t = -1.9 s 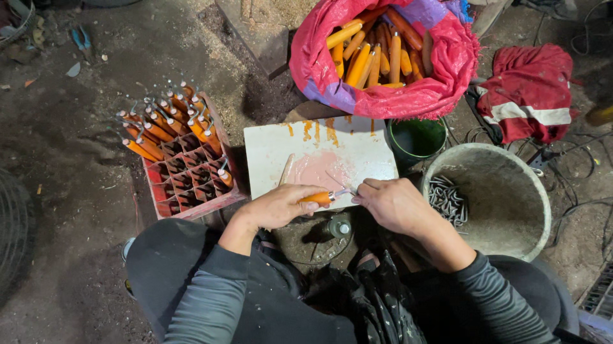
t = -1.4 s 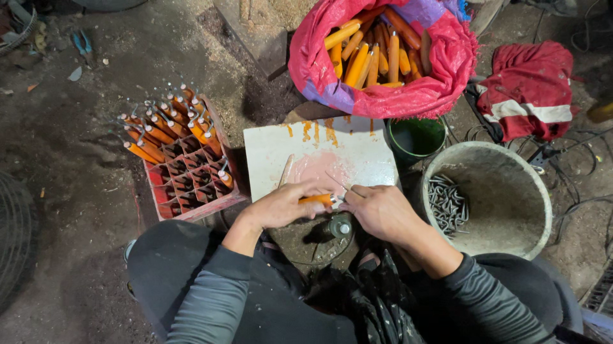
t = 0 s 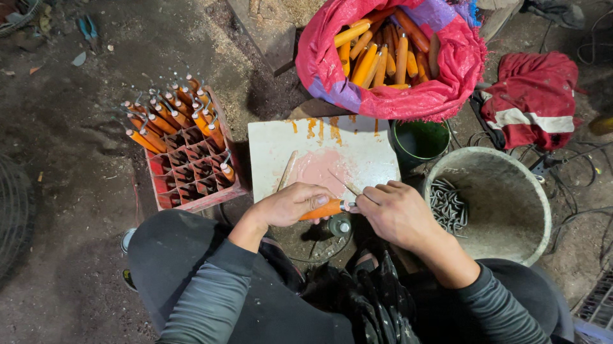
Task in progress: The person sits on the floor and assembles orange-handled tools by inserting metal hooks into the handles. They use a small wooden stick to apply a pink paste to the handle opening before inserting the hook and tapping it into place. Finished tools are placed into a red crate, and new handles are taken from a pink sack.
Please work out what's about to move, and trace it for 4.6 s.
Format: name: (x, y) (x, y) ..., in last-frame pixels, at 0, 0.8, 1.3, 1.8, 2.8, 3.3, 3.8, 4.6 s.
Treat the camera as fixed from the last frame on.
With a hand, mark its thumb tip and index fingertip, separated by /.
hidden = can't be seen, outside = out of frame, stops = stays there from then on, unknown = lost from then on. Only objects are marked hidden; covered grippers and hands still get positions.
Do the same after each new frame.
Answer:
orange wooden tool handle: (320, 209) (313, 210) (319, 209) (308, 205) (289, 155) (288, 160) (295, 161) (306, 167)
bent metal hook: (352, 205) (353, 202) (350, 205) (345, 196) (337, 191) (325, 197) (339, 163) (348, 164)
left hand: (327, 199)/(334, 208) (323, 201)/(331, 210) (325, 199)/(330, 209) (315, 192)/(321, 208) (289, 166)/(287, 144) (290, 167)/(289, 152) (301, 170)/(300, 153) (306, 177)/(311, 157)
right hand: (360, 212)/(370, 209) (367, 209)/(378, 204) (352, 213)/(365, 209) (358, 205)/(367, 203) (346, 200)/(352, 210) (337, 201)/(342, 216) (356, 175)/(361, 194) (359, 181)/(373, 189)

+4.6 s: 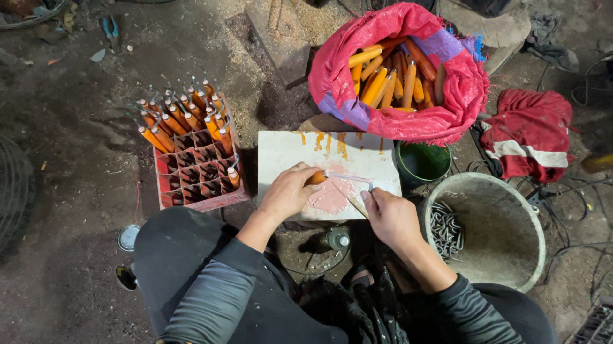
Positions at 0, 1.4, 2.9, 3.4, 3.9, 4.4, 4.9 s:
orange wooden tool handle: (313, 179) (316, 180) (324, 204) (320, 214) (322, 212) (323, 214) (338, 199)
bent metal hook: (354, 179) (349, 182) (356, 204) (363, 206) (361, 207) (356, 211) (341, 146)
left hand: (312, 188)/(318, 170) (320, 191)/(324, 169) (330, 218)/(336, 197) (333, 209)/(339, 207) (333, 204)/(340, 206) (333, 207)/(339, 208) (337, 179)/(337, 170)
right hand: (364, 196)/(377, 205) (364, 195)/(367, 213) (359, 217)/(373, 213) (371, 220)/(385, 216) (364, 220)/(379, 216) (358, 220)/(371, 216) (349, 193)/(354, 170)

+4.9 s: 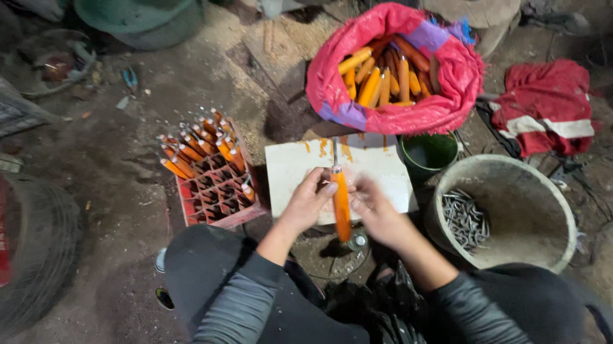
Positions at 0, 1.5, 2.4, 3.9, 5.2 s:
orange wooden tool handle: (341, 204) (330, 208) (314, 192) (336, 183) (319, 200)
bent metal hook: (335, 153) (313, 156) (307, 162) (320, 129) (317, 173)
left hand: (336, 185)/(337, 177) (340, 186)/(318, 152) (326, 185)/(313, 165) (340, 172)/(303, 142) (337, 193)/(320, 168)
right hand: (348, 197)/(351, 173) (316, 220)/(319, 211) (340, 213)/(335, 181) (349, 186)/(331, 203) (426, 149)/(435, 156)

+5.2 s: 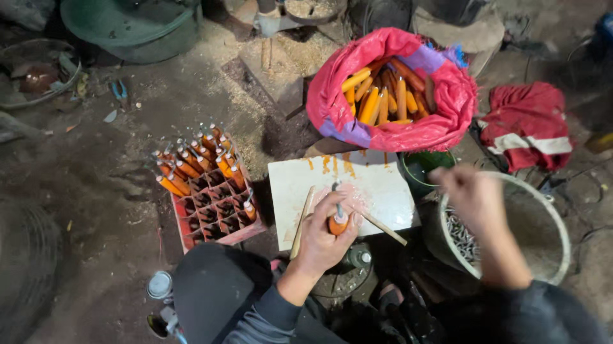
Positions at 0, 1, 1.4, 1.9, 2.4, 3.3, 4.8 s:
orange wooden tool handle: (338, 224) (355, 255) (354, 253) (358, 251) (330, 223) (318, 219) (351, 234)
bent metal hook: (337, 196) (362, 224) (360, 221) (365, 218) (327, 190) (310, 186) (349, 201)
left hand: (356, 217)/(341, 191) (372, 257)/(364, 223) (372, 254)/(361, 221) (370, 257)/(367, 220) (341, 220)/(328, 192) (329, 215)/(312, 188) (362, 236)/(350, 201)
right hand: (440, 175)/(447, 183) (369, 283)/(376, 250) (372, 277)/(378, 249) (368, 273)/(372, 247) (371, 238)/(368, 218) (361, 232)/(350, 229) (372, 232)/(360, 222)

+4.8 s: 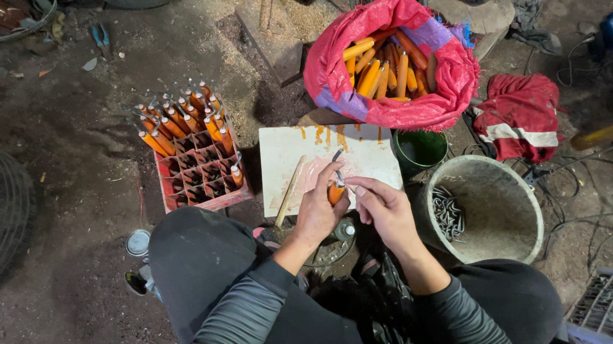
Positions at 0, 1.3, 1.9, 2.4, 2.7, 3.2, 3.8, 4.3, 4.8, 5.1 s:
orange wooden tool handle: (335, 194) (306, 173) (329, 188) (331, 190) (332, 191) (331, 192) (314, 176) (310, 175) (302, 171) (322, 182)
bent metal hook: (336, 161) (298, 140) (327, 155) (330, 157) (330, 156) (330, 159) (307, 143) (301, 142) (291, 139) (317, 150)
left hand: (346, 197)/(337, 160) (317, 171)/(301, 142) (340, 191)/(328, 156) (343, 193)/(331, 157) (345, 191)/(330, 158) (346, 192)/(331, 160) (326, 174)/(310, 147) (321, 169)/(304, 143) (312, 166)/(294, 140) (332, 183)/(316, 150)
right hand: (358, 191)/(346, 181) (338, 205)/(329, 202) (362, 189)/(343, 174) (352, 196)/(343, 177) (351, 195)/(350, 183) (331, 215)/(343, 177) (348, 196)/(350, 183) (337, 213)/(334, 206) (347, 195)/(334, 191) (365, 188)/(344, 176)

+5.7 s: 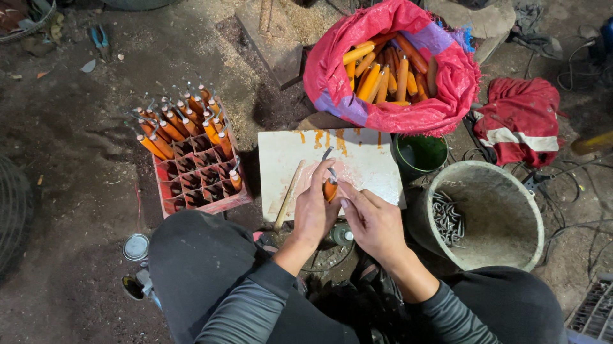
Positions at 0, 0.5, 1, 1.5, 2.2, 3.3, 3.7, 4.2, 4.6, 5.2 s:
orange wooden tool handle: (329, 192) (330, 192) (333, 193) (332, 194) (337, 196) (340, 199) (339, 199) (336, 196) (332, 196) (331, 196)
bent metal hook: (327, 158) (327, 159) (331, 159) (331, 159) (339, 162) (344, 166) (344, 165) (338, 162) (332, 162) (332, 164)
left hand: (341, 195)/(327, 159) (341, 193)/(329, 159) (342, 195)/(331, 161) (342, 196)/(333, 161) (349, 204)/(340, 163) (350, 205)/(345, 166) (350, 204)/(343, 166) (350, 201)/(341, 164) (347, 196)/(336, 165) (345, 198)/(333, 167)
right hand: (346, 204)/(342, 181) (361, 191)/(352, 173) (340, 206)/(347, 174) (346, 205)/(353, 176) (351, 203)/(350, 179) (348, 202)/(343, 183) (348, 202)/(346, 184) (346, 206)/(344, 182) (337, 214)/(345, 182) (332, 213)/(346, 179)

